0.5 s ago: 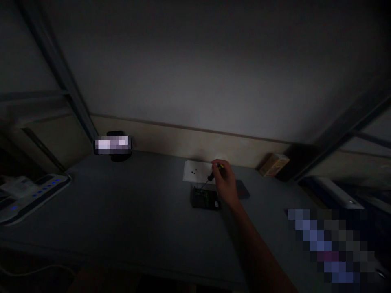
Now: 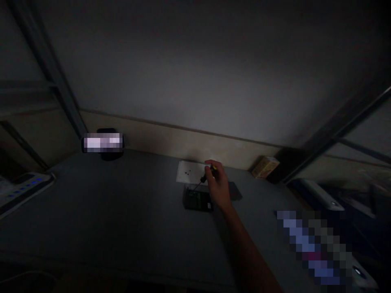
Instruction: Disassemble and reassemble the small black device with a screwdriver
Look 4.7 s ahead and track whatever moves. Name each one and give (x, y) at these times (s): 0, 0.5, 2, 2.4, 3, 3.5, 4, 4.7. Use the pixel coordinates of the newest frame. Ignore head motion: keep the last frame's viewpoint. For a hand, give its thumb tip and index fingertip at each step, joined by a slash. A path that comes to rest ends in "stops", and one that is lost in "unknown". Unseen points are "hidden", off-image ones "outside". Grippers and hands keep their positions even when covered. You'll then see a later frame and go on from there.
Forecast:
black and yellow screwdriver: (205, 177) (204, 174) (204, 171) (204, 170) (206, 169) (203, 173) stops
right hand: (207, 167)/(206, 162) (204, 168)/(204, 165) (200, 171)/(198, 163) (200, 168)/(198, 161) (202, 167)/(200, 161) (208, 164)/(206, 157) (217, 161)/(210, 161) (217, 161)/(208, 167)

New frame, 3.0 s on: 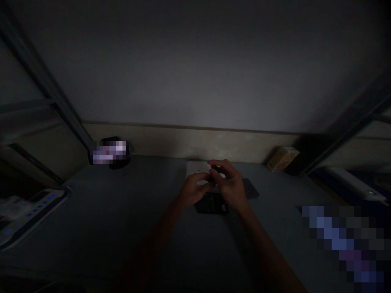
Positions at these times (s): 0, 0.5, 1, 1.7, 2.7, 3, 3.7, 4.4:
black and yellow screwdriver: (216, 172) (213, 176) (215, 178) (214, 179) (216, 180) stops
left hand: (215, 182)/(216, 182) (204, 190)/(205, 187) (202, 196)/(207, 197) (202, 196)/(205, 194) stops
right hand: (211, 170)/(208, 163) (217, 166)/(215, 157) (227, 162)/(219, 162) (227, 161)/(218, 168) (223, 161)/(219, 170) (224, 162)/(215, 165) (227, 162)/(220, 169) (230, 161)/(220, 164)

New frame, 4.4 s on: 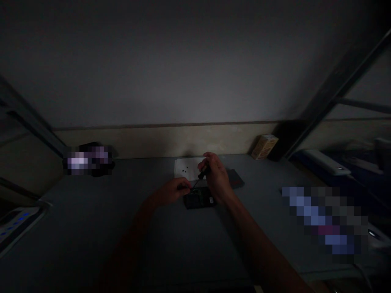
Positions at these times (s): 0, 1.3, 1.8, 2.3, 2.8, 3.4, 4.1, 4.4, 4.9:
black and yellow screwdriver: (202, 174) (200, 176) (199, 177) (200, 177) (200, 177) (214, 169) (245, 169) (212, 198) (222, 225)
green and black circuit board: (200, 199) (200, 199) (200, 199) (200, 199) (200, 199) (200, 199) (200, 199) (197, 197) (208, 217)
black device case base: (198, 201) (198, 201) (198, 201) (198, 201) (198, 201) (198, 201) (198, 201) (191, 199) (187, 192)
left hand: (189, 191)/(191, 190) (188, 192)/(190, 192) (189, 192)/(191, 191) (189, 192)/(192, 190) (189, 192)/(191, 191) (194, 184)/(194, 187) (201, 176)/(201, 173) (193, 212)/(194, 187) (181, 205)/(182, 182)
right hand: (211, 154)/(203, 158) (200, 159)/(203, 167) (200, 158)/(203, 169) (203, 157)/(205, 168) (202, 157)/(205, 169) (222, 148)/(223, 162) (241, 151)/(241, 159) (205, 208)/(198, 191) (222, 234)/(210, 216)

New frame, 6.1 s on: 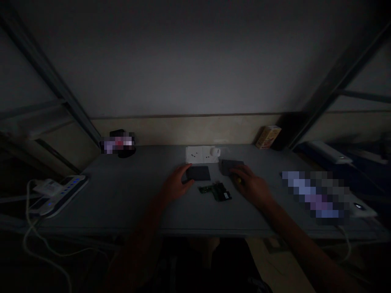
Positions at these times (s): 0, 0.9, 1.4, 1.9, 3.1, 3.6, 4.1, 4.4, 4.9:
black and yellow screwdriver: (238, 179) (239, 180) (240, 184) (240, 183) (238, 193) (235, 192) stops
right hand: (235, 178)/(230, 171) (239, 179)/(233, 171) (238, 183)/(232, 182) (239, 185)/(233, 184) (227, 196)/(221, 184) (225, 198)/(219, 184) stops

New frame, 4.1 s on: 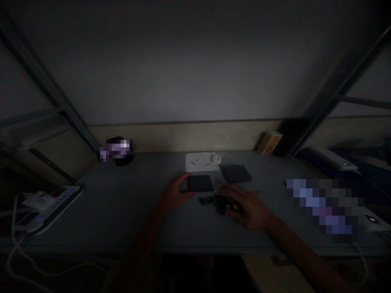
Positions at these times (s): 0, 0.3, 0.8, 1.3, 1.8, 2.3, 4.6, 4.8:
black and yellow screwdriver: (237, 205) (237, 206) (237, 205) (237, 208) (221, 193) (217, 192) hidden hidden
green and black circuit board: (216, 202) (216, 202) (216, 202) (217, 201) (203, 187) stops
right hand: (227, 212)/(219, 194) (227, 212)/(219, 194) (227, 213)/(219, 194) (227, 214)/(218, 200) (212, 195)/(212, 185) (208, 196)/(206, 188) unknown

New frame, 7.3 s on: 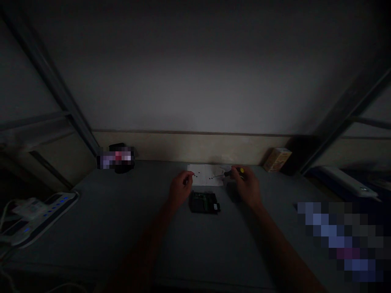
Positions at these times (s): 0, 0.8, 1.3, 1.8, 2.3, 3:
tiny black screw: (210, 178) (210, 178) (205, 179) (203, 182) stops
left hand: (190, 176)/(194, 175) (186, 174)/(189, 173) (198, 180)/(200, 176) (204, 186)/(205, 186) stops

